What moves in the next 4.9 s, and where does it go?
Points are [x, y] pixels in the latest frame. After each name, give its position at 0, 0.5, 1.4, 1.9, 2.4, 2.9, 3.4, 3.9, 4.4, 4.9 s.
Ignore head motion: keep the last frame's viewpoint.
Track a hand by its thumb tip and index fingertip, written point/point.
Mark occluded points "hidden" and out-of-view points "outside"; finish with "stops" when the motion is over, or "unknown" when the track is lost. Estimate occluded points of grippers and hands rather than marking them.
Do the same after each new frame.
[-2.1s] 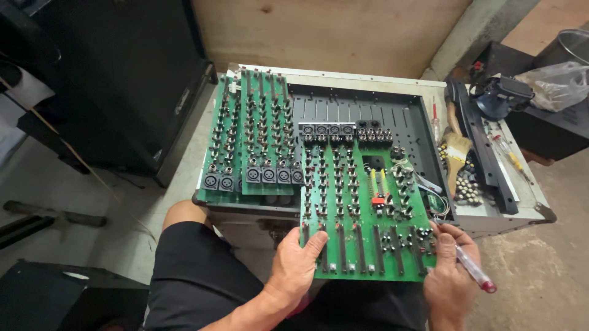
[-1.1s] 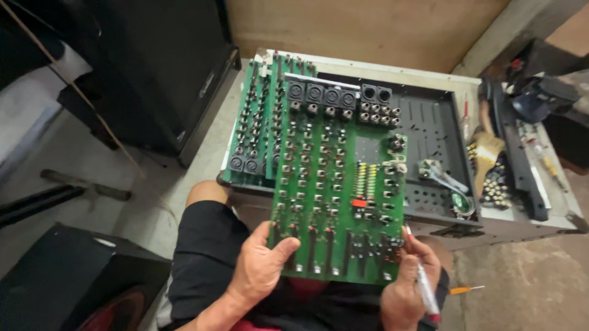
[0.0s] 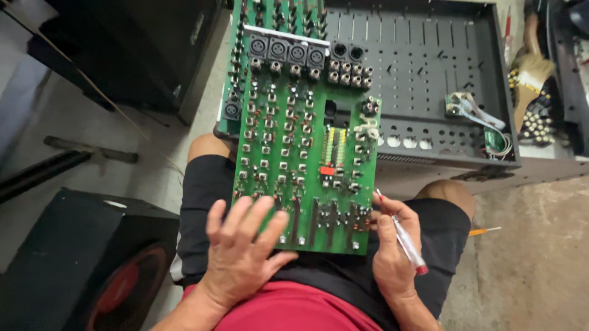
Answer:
clear tester screwdriver with red cap: [404, 238] [413, 234] [371, 266] [411, 269] [387, 273] [391, 258] [385, 260] [392, 246] [392, 261] [382, 263]
left hand: [290, 251]/[278, 212] [306, 248]/[322, 221] [309, 247]/[318, 217] [307, 246]/[318, 217] [307, 241]/[319, 217] [307, 243]/[318, 217] [308, 244]/[326, 217] stops
right hand: [384, 217]/[385, 201] [392, 213]/[390, 200] [349, 243]/[361, 239] [385, 244]/[388, 242] [365, 253]/[369, 240] [365, 243]/[368, 234] [358, 240]/[364, 231] [364, 234]/[364, 226] [365, 244]/[370, 238] [359, 242]/[364, 234]

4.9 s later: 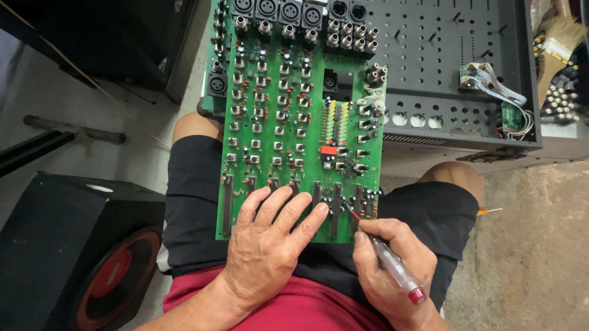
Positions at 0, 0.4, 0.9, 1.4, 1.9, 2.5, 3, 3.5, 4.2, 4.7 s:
clear tester screwdriver with red cap: [385, 254] [382, 252] [372, 258] [375, 256] [420, 248] [397, 249] [394, 247] [397, 247] [384, 260] [369, 260]
right hand: [359, 231]/[366, 222] [356, 229]/[364, 221] [350, 234]/[357, 226] [352, 234]/[359, 226] [392, 225]/[401, 218] [369, 229]/[377, 225] [367, 231]/[372, 223] [369, 228]/[377, 225] [359, 235]/[368, 229] [350, 236]/[361, 229]

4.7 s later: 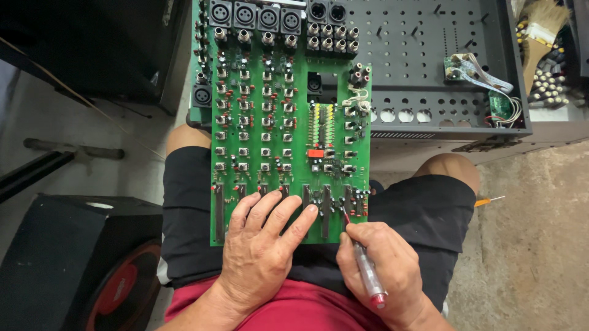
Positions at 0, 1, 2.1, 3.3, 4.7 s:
clear tester screwdriver with red cap: [363, 259] [364, 257] [372, 255] [383, 245] [385, 254]
right hand: [343, 236]/[352, 229] [345, 234]/[353, 226] [350, 235]/[356, 229] [353, 229]/[360, 221] [359, 234]/[365, 229]

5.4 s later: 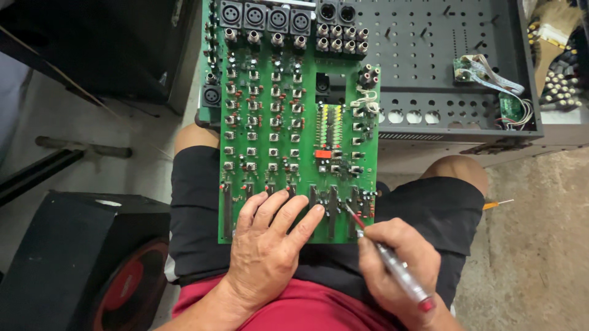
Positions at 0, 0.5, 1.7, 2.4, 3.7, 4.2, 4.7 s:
clear tester screwdriver with red cap: [389, 258] [353, 262] [354, 258] [406, 260] [375, 272] [373, 268] [385, 269]
right hand: [363, 236]/[368, 233] [335, 236]/[343, 231] [336, 235]/[346, 228] [375, 234]/[385, 226] [352, 244]/[359, 243] [352, 240]/[359, 238] [360, 250]/[364, 246]

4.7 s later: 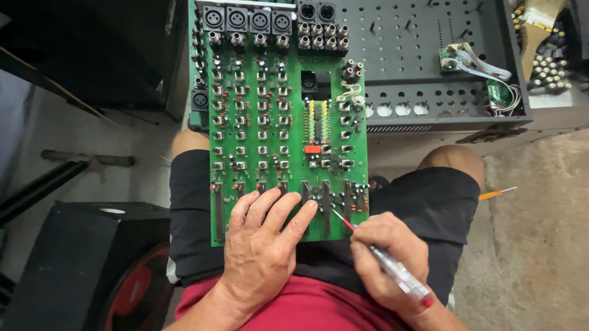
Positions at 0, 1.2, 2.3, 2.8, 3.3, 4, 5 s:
clear tester screwdriver with red cap: [383, 260] [400, 217] [372, 251] [350, 268] [345, 264] [345, 261] [411, 237]
right hand: [357, 243]/[360, 238] [369, 222]/[369, 215] [346, 256]/[345, 209] [328, 264]/[342, 207] [323, 264]/[341, 204] [322, 262]/[341, 202] [383, 218]/[393, 210]

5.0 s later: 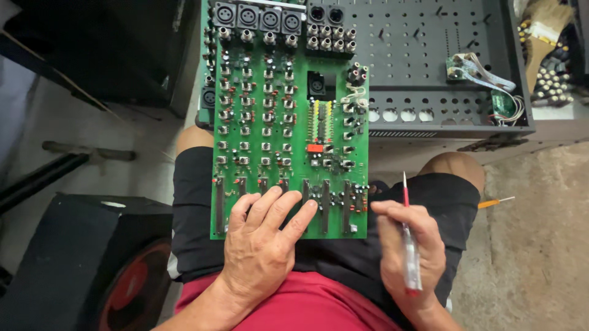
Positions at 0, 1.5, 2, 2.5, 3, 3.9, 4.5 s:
clear tester screwdriver with red cap: [409, 239] [395, 194] [380, 189] [412, 192] [404, 195] [402, 178] [403, 184]
left hand: [291, 229]/[312, 203] [292, 230]/[313, 203] [293, 229]/[312, 202] [289, 229]/[298, 209] [285, 229]/[300, 211] [283, 219]/[300, 198] [286, 220]/[302, 198]
right hand: [381, 220]/[393, 211] [357, 194]/[389, 167] [337, 193]/[377, 161] [380, 188]/[395, 166] [373, 192]/[388, 172] [371, 172]/[384, 163] [370, 181]/[384, 163]

